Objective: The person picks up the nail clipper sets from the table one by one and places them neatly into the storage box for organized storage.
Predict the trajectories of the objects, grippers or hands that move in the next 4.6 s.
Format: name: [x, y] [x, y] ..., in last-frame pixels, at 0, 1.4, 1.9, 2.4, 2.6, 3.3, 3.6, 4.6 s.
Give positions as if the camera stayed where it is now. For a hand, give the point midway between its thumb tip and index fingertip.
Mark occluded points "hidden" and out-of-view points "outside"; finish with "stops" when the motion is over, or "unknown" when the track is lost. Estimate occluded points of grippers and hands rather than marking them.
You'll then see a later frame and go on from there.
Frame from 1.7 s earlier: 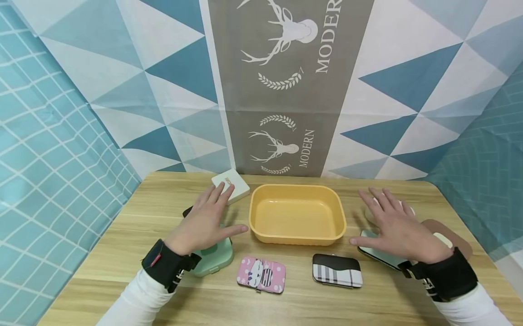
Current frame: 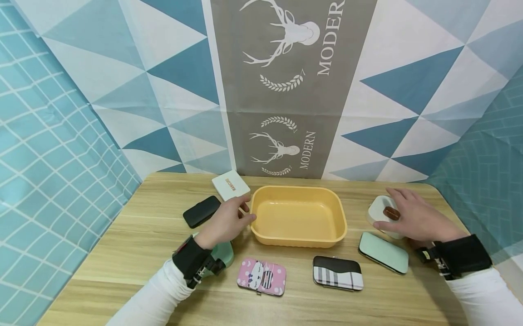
white square nail clipper case with brown label: [389, 216] [388, 216] [388, 216] [386, 214] [386, 212] [382, 202] [377, 197] [356, 189]
right hand: [379, 207] [383, 216] [381, 216] [380, 214] [381, 212] [377, 201] [373, 198] [354, 190]

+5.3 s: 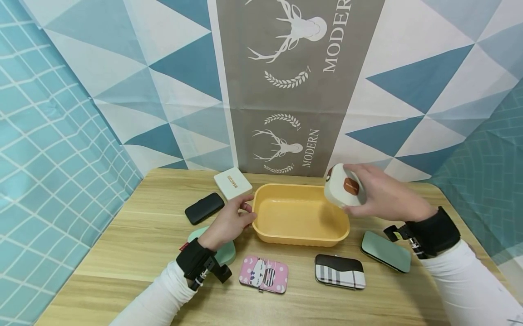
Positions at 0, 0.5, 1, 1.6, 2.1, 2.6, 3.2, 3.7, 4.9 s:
white square nail clipper case with brown label: [346, 187] [338, 189] [332, 193] [324, 202] [321, 206] [318, 211] [318, 214] stops
right hand: [342, 188] [334, 190] [327, 194] [318, 203] [315, 209] [312, 213] [311, 216] [311, 218] [309, 221]

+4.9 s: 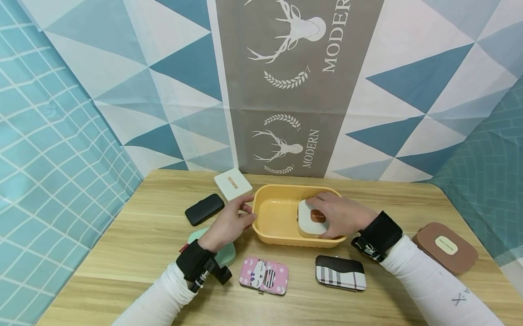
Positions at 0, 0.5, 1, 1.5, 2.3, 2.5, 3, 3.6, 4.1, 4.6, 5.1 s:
right hand: [309, 221] [309, 221] [310, 221] [312, 218] [325, 205] [328, 204] [340, 201] [356, 202] [375, 204] [393, 206] [419, 217]

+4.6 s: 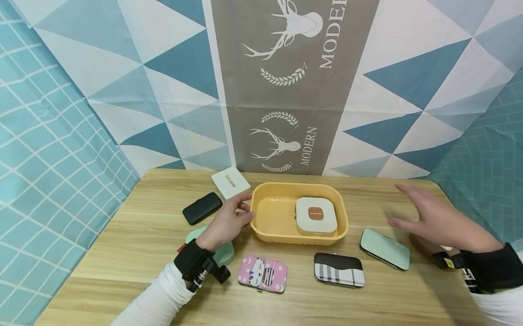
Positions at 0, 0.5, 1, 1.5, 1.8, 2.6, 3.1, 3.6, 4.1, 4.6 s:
brown square nail clipper case with cream label: [440, 244] [440, 244] [440, 244] [441, 244] [441, 243] [441, 243] [441, 240] [438, 229] [431, 217] [425, 212]
right hand: [390, 203] [417, 214] [429, 227] [430, 234] [430, 236] [430, 236] [432, 233] [426, 224] [419, 212] [415, 207]

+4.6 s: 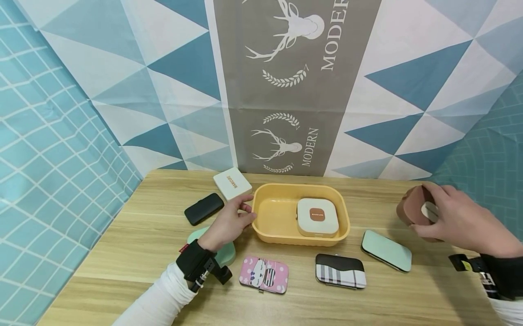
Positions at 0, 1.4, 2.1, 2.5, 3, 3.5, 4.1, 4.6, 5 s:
brown square nail clipper case with cream label: [427, 213] [396, 193] [374, 187] [363, 185] [349, 184] [333, 185] [313, 188] [301, 192] [291, 195]
right hand: [416, 208] [383, 195] [363, 192] [352, 189] [340, 183] [323, 184] [304, 187] [290, 191] [280, 194]

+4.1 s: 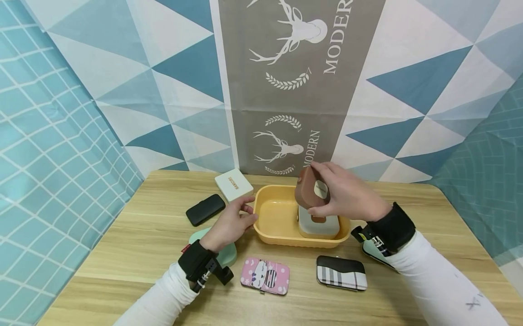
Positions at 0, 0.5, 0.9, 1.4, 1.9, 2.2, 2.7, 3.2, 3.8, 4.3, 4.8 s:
brown square nail clipper case with cream label: [315, 189] [303, 193] [293, 196] [283, 200] [279, 204] [280, 206] [278, 209] [277, 212] [275, 214] stops
right hand: [306, 188] [292, 192] [282, 195] [272, 201] [267, 206] [267, 208] [266, 211] [264, 213] [263, 215] stops

